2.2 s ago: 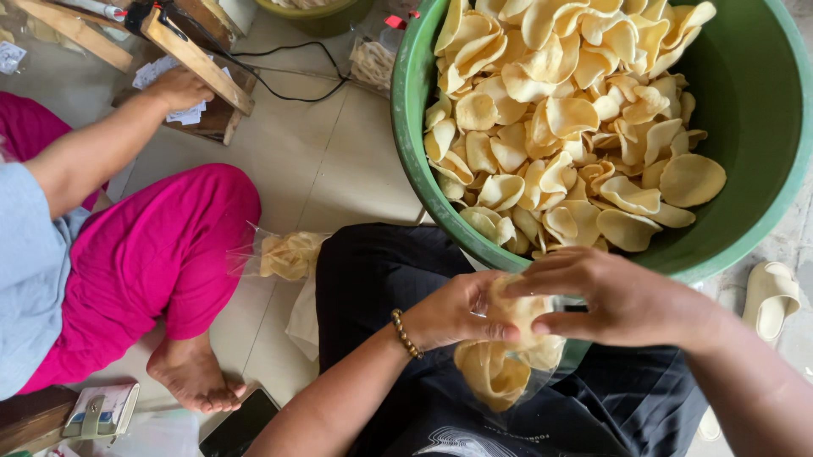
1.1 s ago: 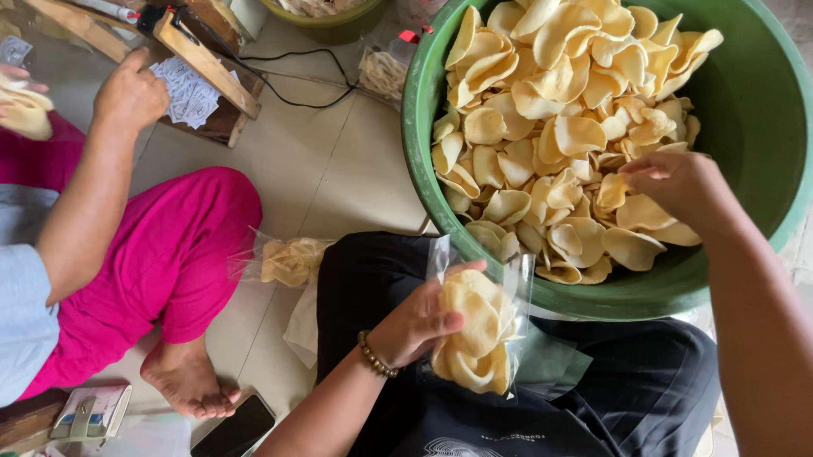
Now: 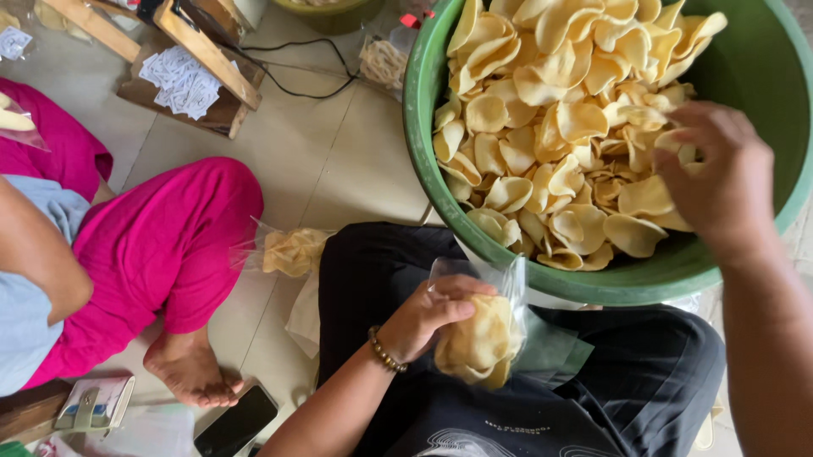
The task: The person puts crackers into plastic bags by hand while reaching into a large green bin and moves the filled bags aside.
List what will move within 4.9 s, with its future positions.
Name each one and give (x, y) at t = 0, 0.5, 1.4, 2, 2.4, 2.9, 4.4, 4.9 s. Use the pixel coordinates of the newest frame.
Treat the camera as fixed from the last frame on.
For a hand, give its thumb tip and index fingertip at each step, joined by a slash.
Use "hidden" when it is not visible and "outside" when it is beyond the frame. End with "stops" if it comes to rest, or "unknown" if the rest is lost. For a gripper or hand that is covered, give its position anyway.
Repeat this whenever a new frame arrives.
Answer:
clear plastic cracker bag: (479, 325) (479, 327) (465, 314) (470, 309) (503, 325) (511, 372) (281, 221) (298, 224)
small yellow cracker: hidden hidden hidden (637, 161) (544, 277) (560, 286) hidden hidden
left hand: (471, 311)/(488, 298) (450, 341)/(491, 308) (459, 340)/(476, 287) (467, 340)/(481, 276) (509, 358)/(509, 273) (512, 365)/(542, 310) (271, 241)/(266, 241) (488, 302)/(484, 285)
right hand: (657, 147)/(668, 121) (610, 186)/(614, 186) (606, 180)/(613, 177) (634, 161)/(632, 156) (530, 272)/(527, 269) (552, 265)/(550, 269) (557, 251)/(553, 240) (608, 283)/(604, 274)

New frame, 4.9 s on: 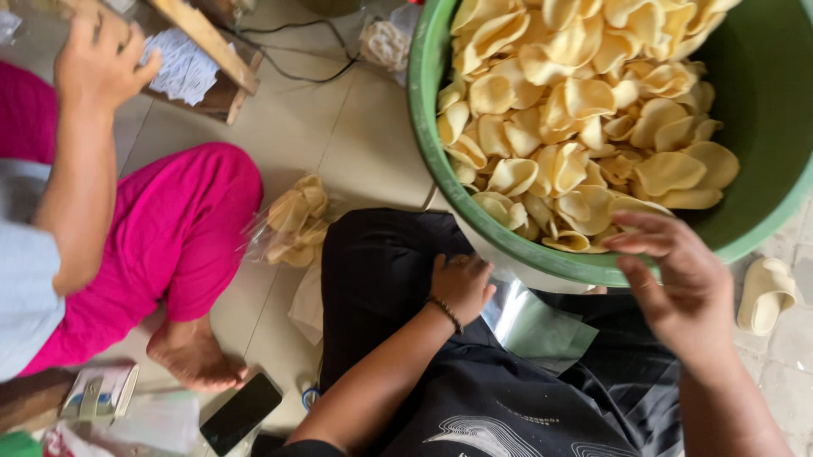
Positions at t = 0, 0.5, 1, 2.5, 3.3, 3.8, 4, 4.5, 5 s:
clear plastic cracker bag: (533, 324) (527, 308) (536, 306) (528, 124) (584, 215) (589, 225) (594, 223) (612, 220) (600, 201)
handful of yellow crackers: hidden hidden hidden (685, 152) (595, 218) (612, 225) (613, 225) (646, 231) hidden
left hand: (493, 286)/(488, 270) (468, 290)/(497, 260) (493, 329)/(496, 324) (561, 165)/(573, 152) (580, 222)/(603, 195) (573, 205)/(591, 196) (584, 216)/(592, 202) (590, 231)/(626, 196) (592, 193)/(596, 172)
right hand: (619, 260)/(615, 250) (575, 329)/(568, 319) (605, 306)/(587, 318) (687, 164)/(698, 139) (617, 235)/(611, 212) (602, 238)/(610, 197) (607, 226)/(606, 197) (638, 225)/(665, 210) (625, 226)/(617, 185)

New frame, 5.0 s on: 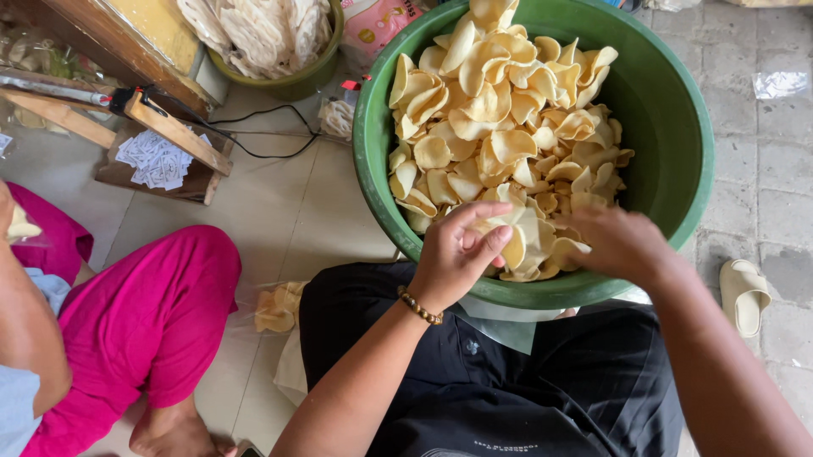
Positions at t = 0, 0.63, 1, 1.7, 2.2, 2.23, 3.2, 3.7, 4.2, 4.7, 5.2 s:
clear plastic cracker bag: (518, 239) (532, 243) (538, 246) (499, 311) (462, 315) (464, 316) (469, 392) (406, 362) (269, 252) (296, 254) (283, 277)
left hand: (507, 233)/(511, 215) (527, 254)/(536, 206) (542, 272)/(522, 155) (486, 350)/(493, 287) (459, 358)/(458, 294) (461, 359)/(461, 296) (482, 376)/(510, 343) (414, 349)/(429, 317) (249, 264)/(241, 260) (258, 254)/(265, 246) (258, 307)/(270, 294)
right hand: (564, 255)/(552, 219) (528, 267)/(534, 220) (567, 249)/(566, 230) (592, 238)/(546, 242) (570, 209)/(566, 206) (575, 203)/(573, 200) (491, 346)/(477, 346) (469, 341)/(452, 322) (499, 290)/(492, 282) (508, 298)/(500, 291) (508, 303)/(501, 296)

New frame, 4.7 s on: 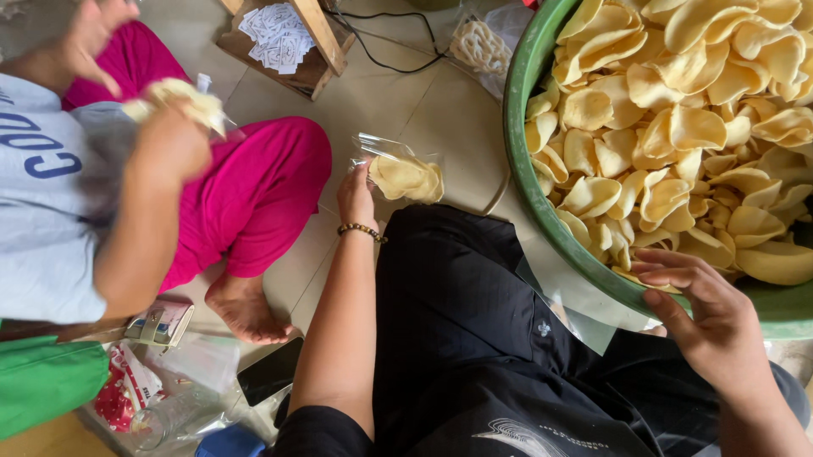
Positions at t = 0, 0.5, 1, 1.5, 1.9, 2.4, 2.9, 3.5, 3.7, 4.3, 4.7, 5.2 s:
clear plastic cracker bag: (400, 175) (370, 194) (377, 198) (389, 193) stops
clear plastic cracker bag: hidden hidden hidden (594, 307) (618, 366) (686, 330) (540, 318) (659, 135) (595, 201) (649, 228) (659, 211) (651, 210)
handful of yellow crackers: hidden hidden hidden hidden hidden hidden hidden hidden (652, 185) (741, 235) (717, 236) (691, 238)
left hand: (364, 164)/(369, 158) (340, 216)/(351, 207) (340, 249)/(337, 241) (524, 271)/(523, 272) (560, 343)/(582, 345) (592, 350)/(596, 350) (501, 280)/(494, 264) (534, 162)/(535, 153) (540, 188)/(541, 145) (647, 229)/(660, 208) (642, 247)/(699, 206) (651, 256)/(703, 211)
right hand: (647, 296)/(641, 286) (641, 301)/(635, 291) (681, 301)/(673, 296) (707, 326)/(694, 320) (607, 371)/(614, 314) (728, 310)/(718, 311) (613, 218)/(650, 152) (644, 207)/(657, 164) (657, 210)/(660, 152) (737, 267)/(755, 181) (741, 260)/(730, 180) (702, 244)/(702, 187)

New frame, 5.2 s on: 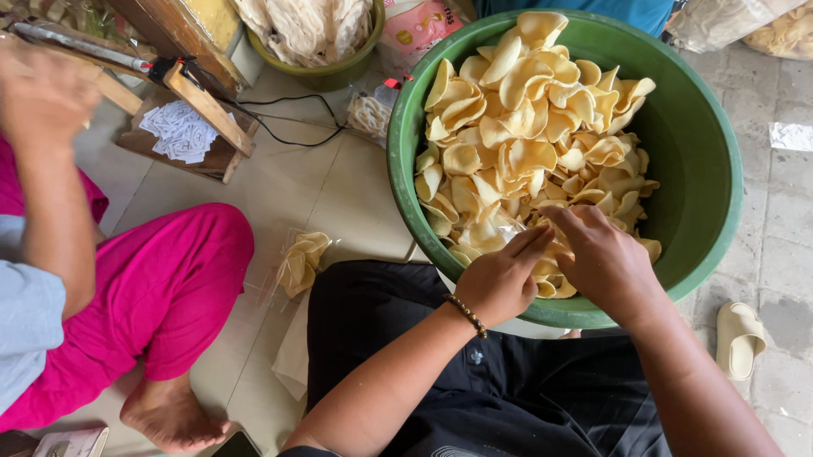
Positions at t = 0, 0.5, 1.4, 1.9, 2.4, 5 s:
clear plastic cracker bag: (511, 239) (540, 252) (554, 250) (544, 250) (548, 253) hidden
small olive basin of bagged white crackers: (313, 33) (313, 33) (313, 33) (313, 33) (313, 33) (313, 52)
handful of yellow crackers: (553, 254) (605, 219) (591, 208) (573, 237) (558, 248) hidden
left hand: (528, 275)/(552, 232) (521, 259)/(535, 219) (539, 247)/(551, 229) (544, 264)/(566, 228) (533, 257)/(550, 202) (314, 92)/(308, 102)
right hand: (562, 257)/(548, 212) (613, 228)/(614, 179) (586, 221)/(592, 174) (577, 241)/(563, 225) (551, 274)/(546, 219) unknown

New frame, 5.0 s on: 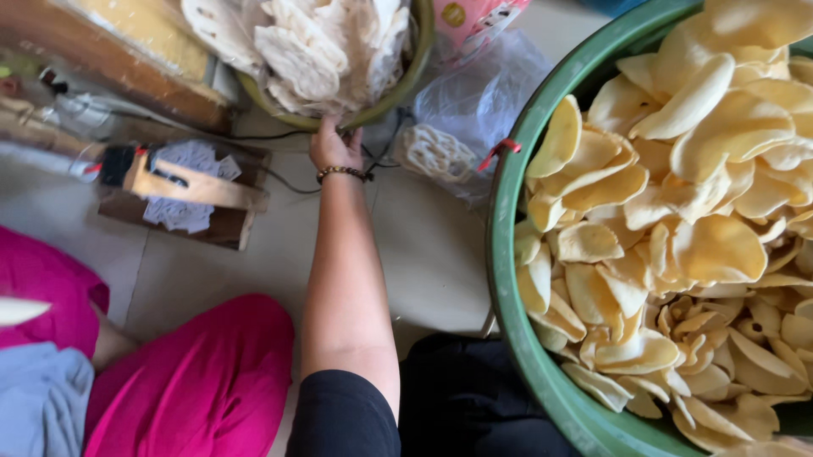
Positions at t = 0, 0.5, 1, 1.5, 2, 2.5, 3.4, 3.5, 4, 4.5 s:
clear plastic cracker bag: hidden hidden (736, 446) outside outside outside outside outside outside outside
small olive basin of bagged white crackers: (328, 51) (349, 100) (352, 233) (353, 307) (355, 245) (360, 251) stops
left hand: (338, 112)/(329, 120) (324, 164)/(312, 159) (329, 297)/(322, 300) (331, 356)/(325, 354) (347, 306)/(340, 314) (335, 334)/(313, 324) (388, 374)/(340, 354) (407, 387)/(357, 365) (428, 372)/(389, 342) (442, 368)/(415, 324)

